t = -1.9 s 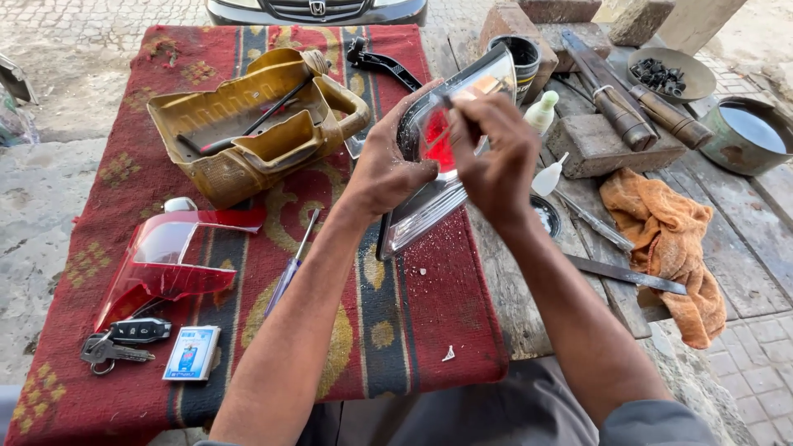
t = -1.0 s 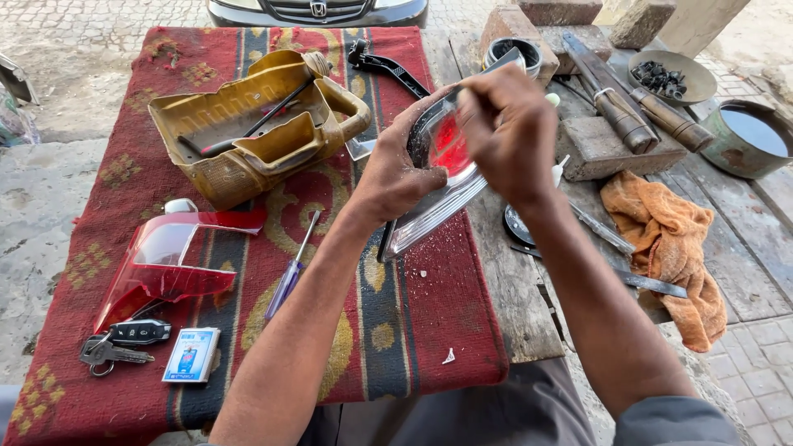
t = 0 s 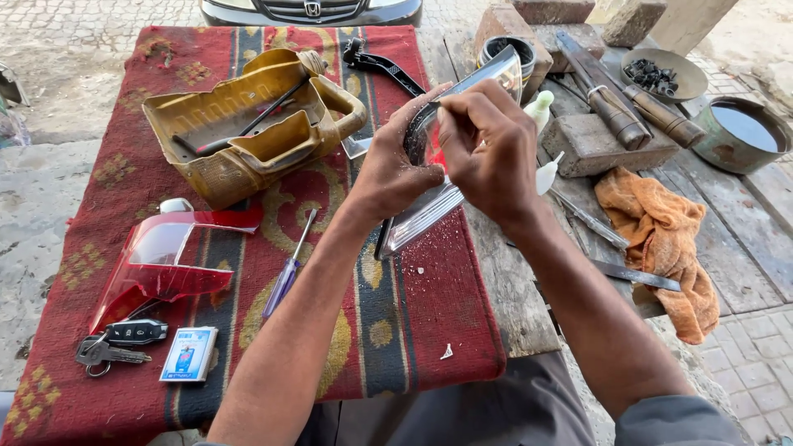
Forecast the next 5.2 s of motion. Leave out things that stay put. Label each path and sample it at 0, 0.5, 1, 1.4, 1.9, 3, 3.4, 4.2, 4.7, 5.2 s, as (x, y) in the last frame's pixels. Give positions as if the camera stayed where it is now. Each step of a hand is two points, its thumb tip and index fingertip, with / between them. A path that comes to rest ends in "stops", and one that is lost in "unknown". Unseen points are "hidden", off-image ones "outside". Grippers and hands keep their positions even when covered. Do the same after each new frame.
small flat metal scraper blade: (436, 107) (439, 104) (451, 94) (442, 110) (436, 108) (446, 108) (457, 101) (441, 109) (450, 103) (480, 108)
right hand: (444, 109)/(440, 107) (445, 108)/(441, 108) (458, 94)/(458, 101) (450, 117)/(442, 113) (441, 110)/(436, 107) (451, 118)/(448, 121) (466, 107)/(459, 108) (449, 121)/(442, 121) (458, 105)/(456, 110) (484, 111)/(480, 113)

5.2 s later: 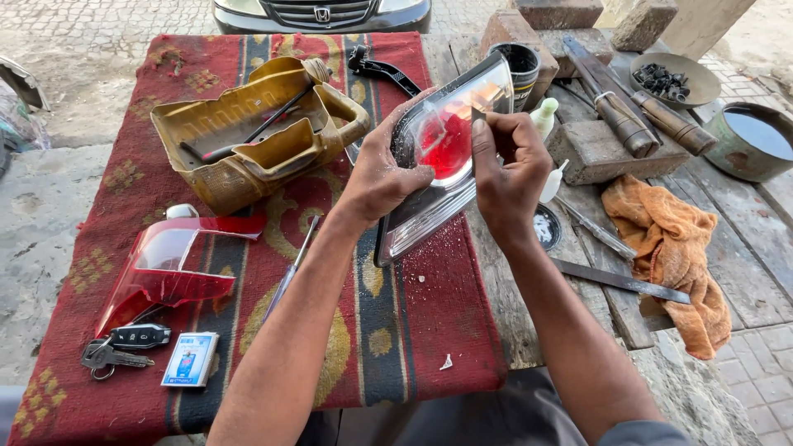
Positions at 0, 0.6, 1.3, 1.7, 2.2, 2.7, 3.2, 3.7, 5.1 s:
car tail light with round red lens: (446, 154) (447, 155) (441, 156) (420, 149) (417, 151) (429, 115) (406, 114) (377, 108) (457, 73)
small flat metal scraper blade: (478, 118) (464, 131) (453, 139) (438, 170) (441, 180) (473, 144) (468, 117) (417, 149) (555, 79)
left hand: (431, 171)/(438, 94) (437, 157)/(435, 96) (435, 138)/(426, 100) (405, 129)/(384, 88) (416, 108)/(393, 111) (392, 132)/(400, 79) (389, 107)/(326, 106) (338, 97)/(327, 108) (298, 77)/(392, 87)
right hand: (482, 121)/(479, 123) (467, 134)/(465, 132) (454, 143)/(452, 140) (435, 149)/(433, 147) (429, 159)/(430, 157) (475, 115)/(475, 118) (469, 91)/(469, 84) (421, 156)/(421, 142) (569, 18)/(569, 15)

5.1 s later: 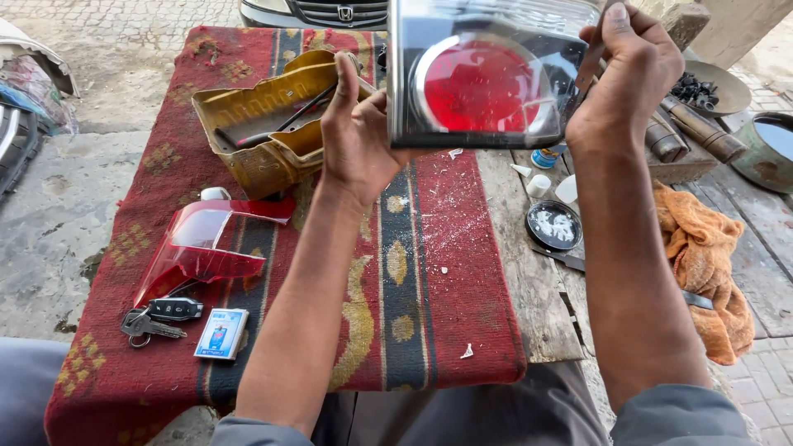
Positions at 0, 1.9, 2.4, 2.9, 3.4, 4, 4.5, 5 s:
car tail light with round red lens: (489, 68) (407, 174) (409, 164) (399, 166) (411, 173) (413, 169) (407, 165) (432, 165)
small flat metal scraper blade: (587, 77) (456, 99) (461, 96) (454, 95) (451, 101) (474, 166) (484, 164) (489, 112)
left hand: (345, 64)/(429, 79) (649, 374)/(655, 392) unknown
right hand: (606, 17)/(605, 14) (454, 98)/(452, 101) (462, 95)/(461, 96) (459, 92)/(455, 95) (454, 100)/(452, 100) (478, 171)/(476, 165) (482, 139)/(481, 146) (494, 83)/(494, 84)

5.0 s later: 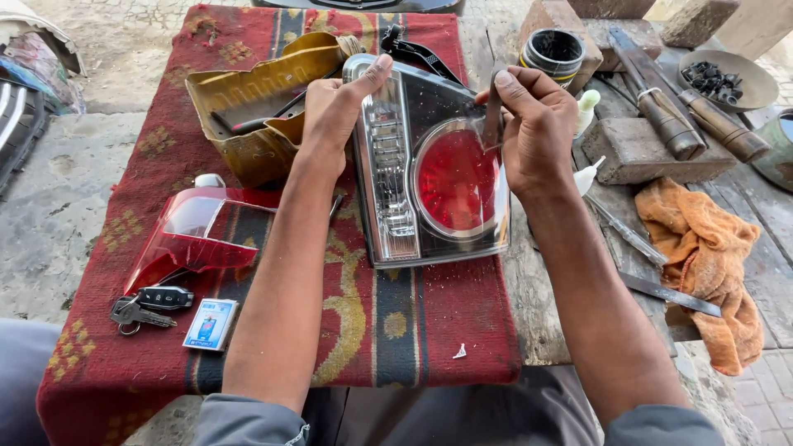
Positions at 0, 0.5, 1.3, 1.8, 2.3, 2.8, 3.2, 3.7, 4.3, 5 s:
small flat metal scraper blade: (493, 109) (514, 118) (488, 115) (489, 115) (481, 124) (486, 121) (484, 121) (490, 117) (482, 124) (482, 122)
left hand: (391, 63)/(344, 105) (414, 84)/(392, 84) (410, 81)/(387, 94) (410, 81)/(382, 86) stops
right hand: (499, 78)/(499, 79) (515, 97)/(517, 93) (495, 117)/(492, 114) (496, 113)/(494, 109) (489, 126)/(486, 120) (494, 124)/(492, 116) (489, 127)/(488, 118) (498, 122)/(496, 112) (489, 126)/(487, 117) (488, 125)/(488, 118)

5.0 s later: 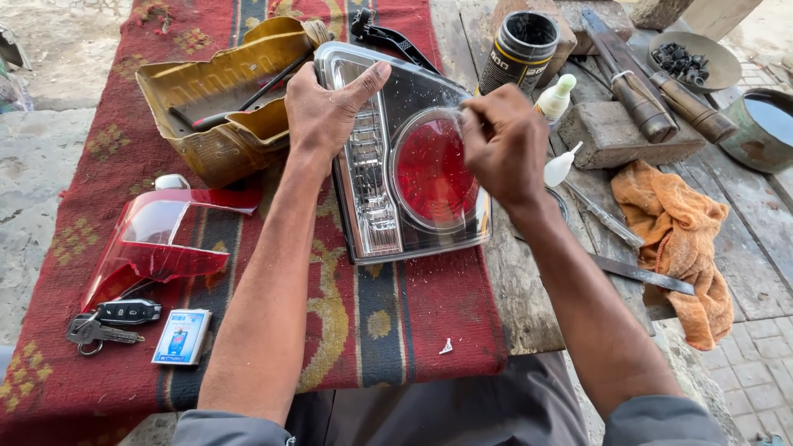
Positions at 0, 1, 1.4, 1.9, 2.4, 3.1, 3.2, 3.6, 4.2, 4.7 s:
small flat metal scraper blade: (461, 109) (459, 109) (475, 101) (463, 110) (453, 115) (456, 112) (477, 100) (465, 107) (452, 114) (464, 110)

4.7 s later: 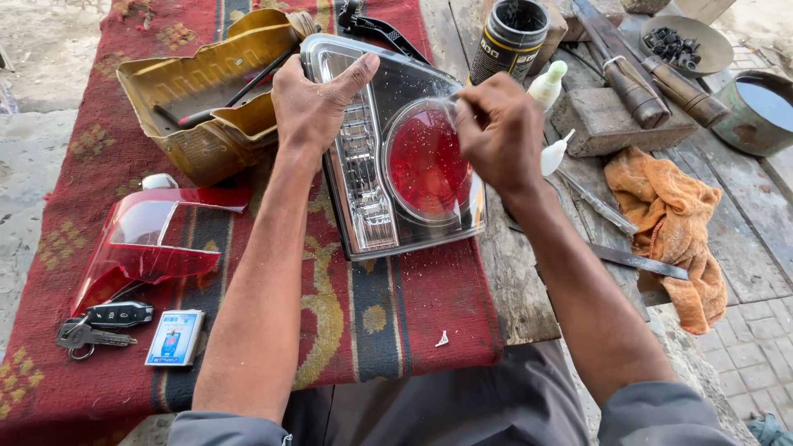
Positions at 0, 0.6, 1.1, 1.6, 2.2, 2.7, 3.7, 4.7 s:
small flat metal scraper blade: (454, 99) (470, 100) (458, 120) (455, 122) (451, 115) (453, 123) stops
right hand: (457, 102)/(457, 97) (474, 104)/(470, 101) (462, 127)/(460, 120) (460, 126)/(457, 120) (454, 108)/(454, 99) (457, 112)/(456, 110) (457, 121)/(454, 123) (470, 129)/(456, 121)

